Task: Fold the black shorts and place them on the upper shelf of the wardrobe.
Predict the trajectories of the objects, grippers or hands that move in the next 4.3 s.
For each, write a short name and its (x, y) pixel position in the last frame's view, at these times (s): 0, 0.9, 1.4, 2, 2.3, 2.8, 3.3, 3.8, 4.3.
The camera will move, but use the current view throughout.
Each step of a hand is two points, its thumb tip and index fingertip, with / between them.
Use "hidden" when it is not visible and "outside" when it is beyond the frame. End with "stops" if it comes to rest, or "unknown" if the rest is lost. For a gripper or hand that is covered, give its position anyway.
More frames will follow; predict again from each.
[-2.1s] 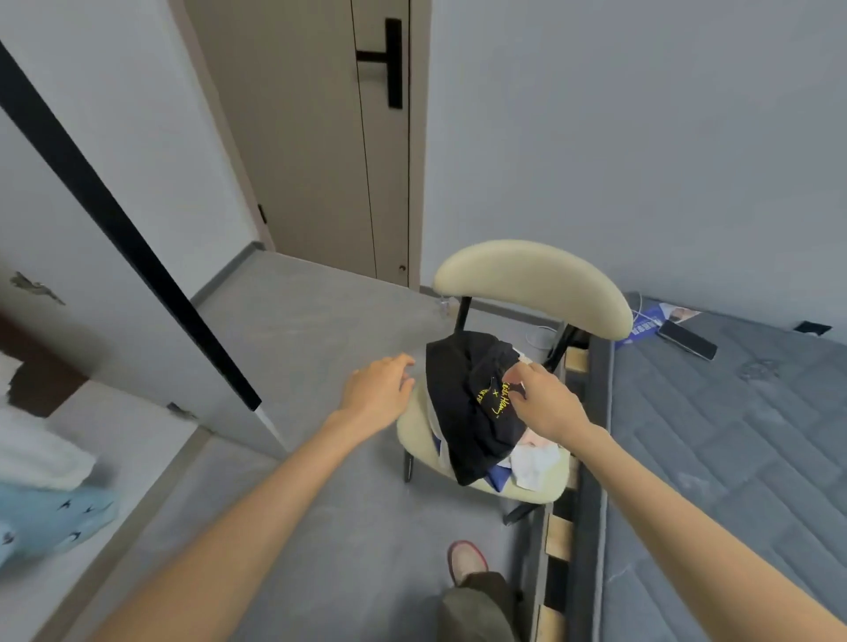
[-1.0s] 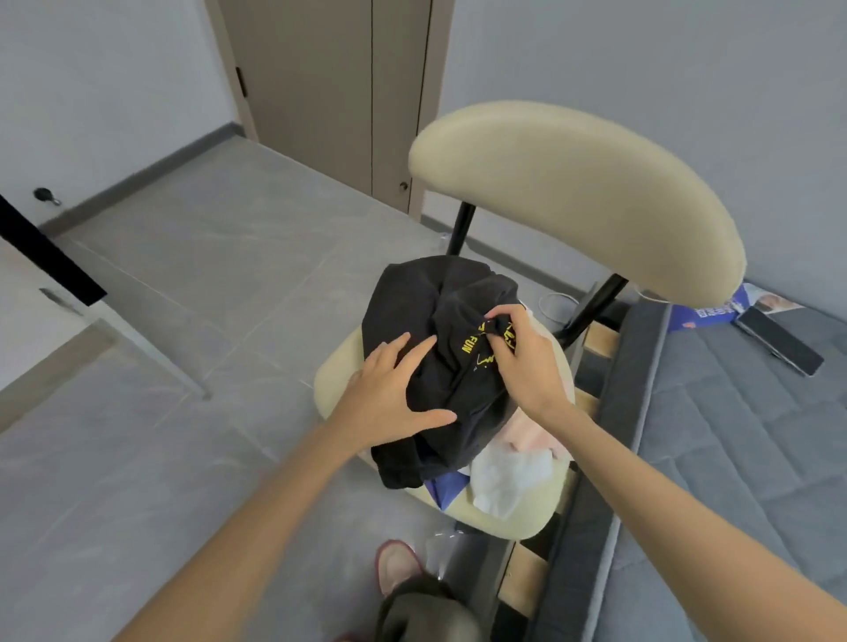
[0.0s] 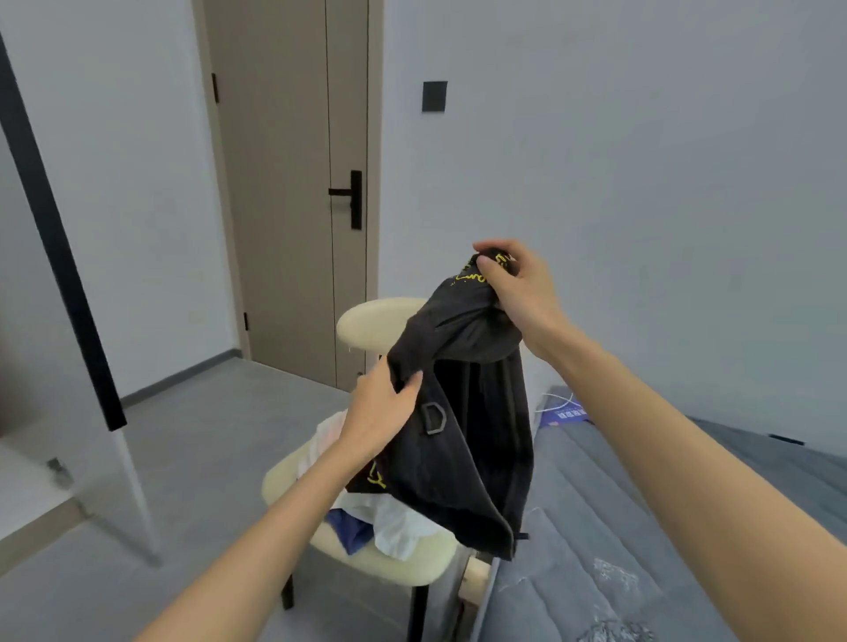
black shorts with yellow print: (457, 410) (404, 507) (399, 498) (390, 498) (330, 475) (256, 496) (213, 557) (193, 560) (246, 528)
left hand: (416, 367)/(417, 359) (364, 330)/(360, 349) (413, 390)/(389, 325) (324, 319)/(337, 313) (161, 303)/(149, 286) outside (73, 350)/(75, 349) (82, 343)/(82, 329) outside/(10, 418)
right hand: (479, 259)/(471, 245) (442, 380)/(453, 338) (412, 312)/(400, 294) (438, 398)/(418, 366) (482, 426)/(475, 412) (402, 312)/(385, 293) (344, 415)/(325, 421) (301, 491)/(329, 482) (383, 350)/(360, 331)

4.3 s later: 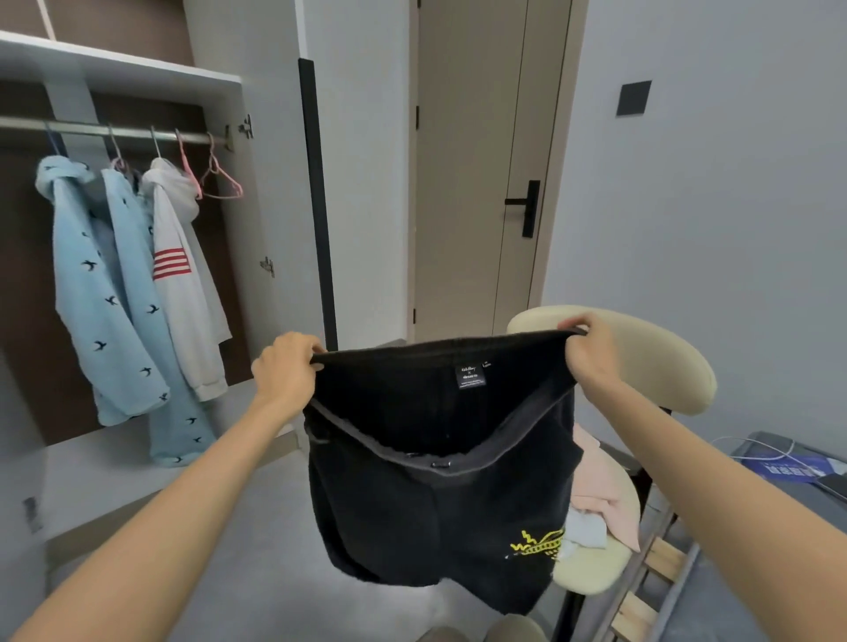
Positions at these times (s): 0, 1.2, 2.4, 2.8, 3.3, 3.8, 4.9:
black shorts with yellow print: (443, 477) (374, 493) (346, 496) (307, 460) (418, 452) (476, 387) outside
left hand: (312, 358)/(322, 354) (213, 392)/(207, 382) (311, 367)/(326, 365) (287, 345)/(292, 336) (334, 306)/(321, 329) (515, 238)/(501, 266) unknown
right hand: (583, 347)/(561, 327) (497, 370)/(498, 358) (332, 380)/(342, 374) (379, 409)/(390, 398) (440, 286)/(443, 289) (590, 236)/(566, 246) unknown

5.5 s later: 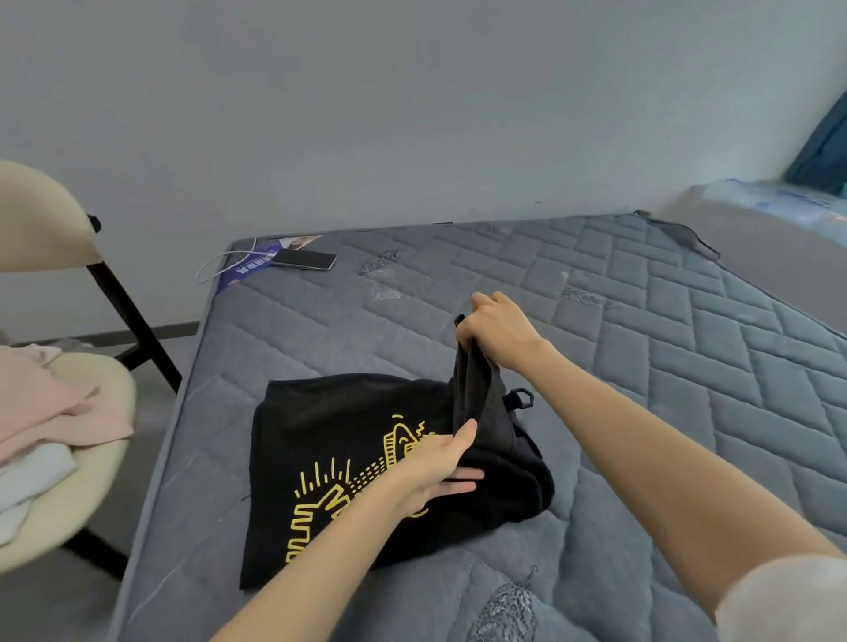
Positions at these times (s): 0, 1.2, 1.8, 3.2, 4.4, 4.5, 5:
black shorts with yellow print: (390, 457) (374, 471) (374, 465) (299, 480) stops
left hand: (475, 419)/(473, 436) (414, 423)/(392, 424) (410, 451)/(409, 417) (268, 447)/(267, 460) (334, 479)/(304, 423) stops
right hand: (481, 332)/(460, 339) (436, 402)/(436, 370) (444, 417)/(453, 382) (298, 418)/(295, 383) (294, 377)/(313, 384) (303, 357)/(325, 366) (291, 337)/(322, 351)

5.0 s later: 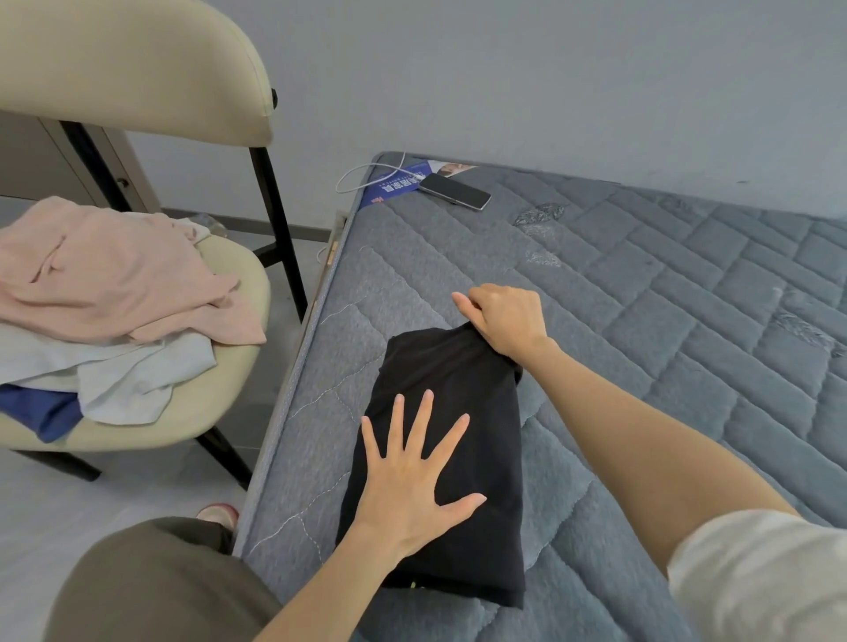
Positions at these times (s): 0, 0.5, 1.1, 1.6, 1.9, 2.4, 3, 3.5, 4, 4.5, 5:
black shorts with yellow print: (439, 463) (438, 466) (438, 461) (438, 455) (436, 452) (442, 456) (438, 456) (439, 458) (412, 439) outside hidden
left hand: (482, 486)/(460, 410) (482, 490)/(462, 410) (484, 486)/(463, 408) (528, 470)/(516, 403) (519, 484)/(512, 418) (456, 422)/(442, 377) (409, 422)/(376, 379) (431, 427)/(395, 374) (400, 395)/(367, 341) outside unknown
right hand: (457, 292)/(484, 317) (389, 330)/(406, 336) (427, 293)/(432, 313) (507, 349)/(510, 360) (503, 314)/(504, 320) (505, 346)/(496, 322) (464, 420)/(503, 380) (458, 415)/(503, 380) (433, 384)/(474, 340) outside unknown

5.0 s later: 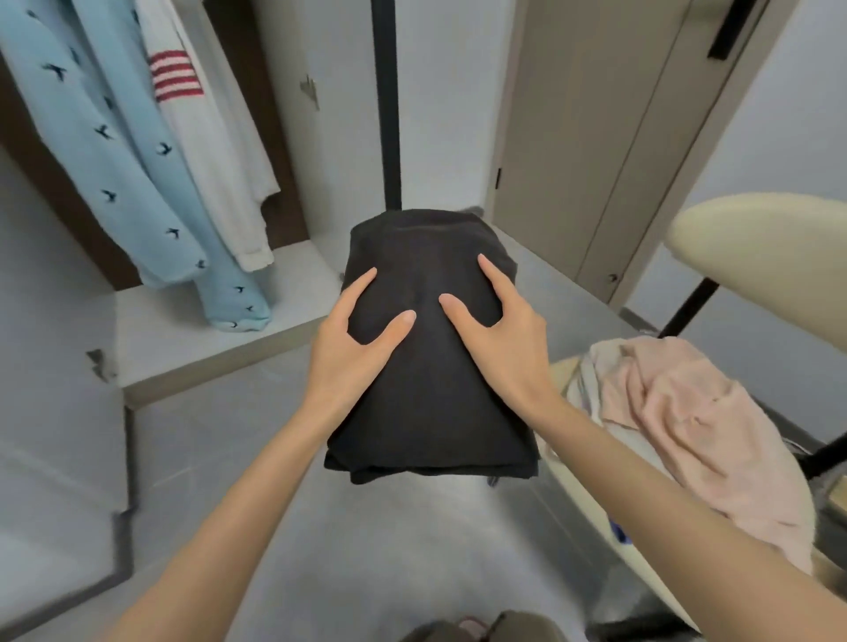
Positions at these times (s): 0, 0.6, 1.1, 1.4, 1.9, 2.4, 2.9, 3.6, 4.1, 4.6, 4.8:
black shorts with yellow print: (429, 347) outside hidden outside outside outside outside outside outside outside outside
left hand: (411, 310)/(377, 263) outside unknown
right hand: (445, 295)/(480, 252) outside unknown

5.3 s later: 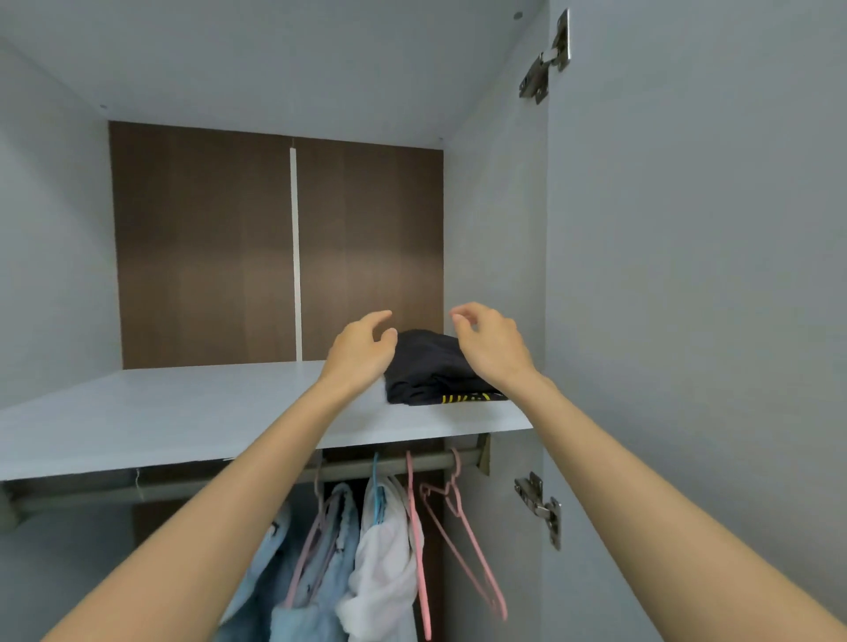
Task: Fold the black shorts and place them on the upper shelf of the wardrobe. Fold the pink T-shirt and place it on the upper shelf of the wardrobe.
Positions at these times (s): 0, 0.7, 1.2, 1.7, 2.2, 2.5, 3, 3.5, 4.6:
left hand: (391, 325)/(389, 304) outside/(333, 587) unknown
right hand: (462, 312)/(450, 308) outside unknown

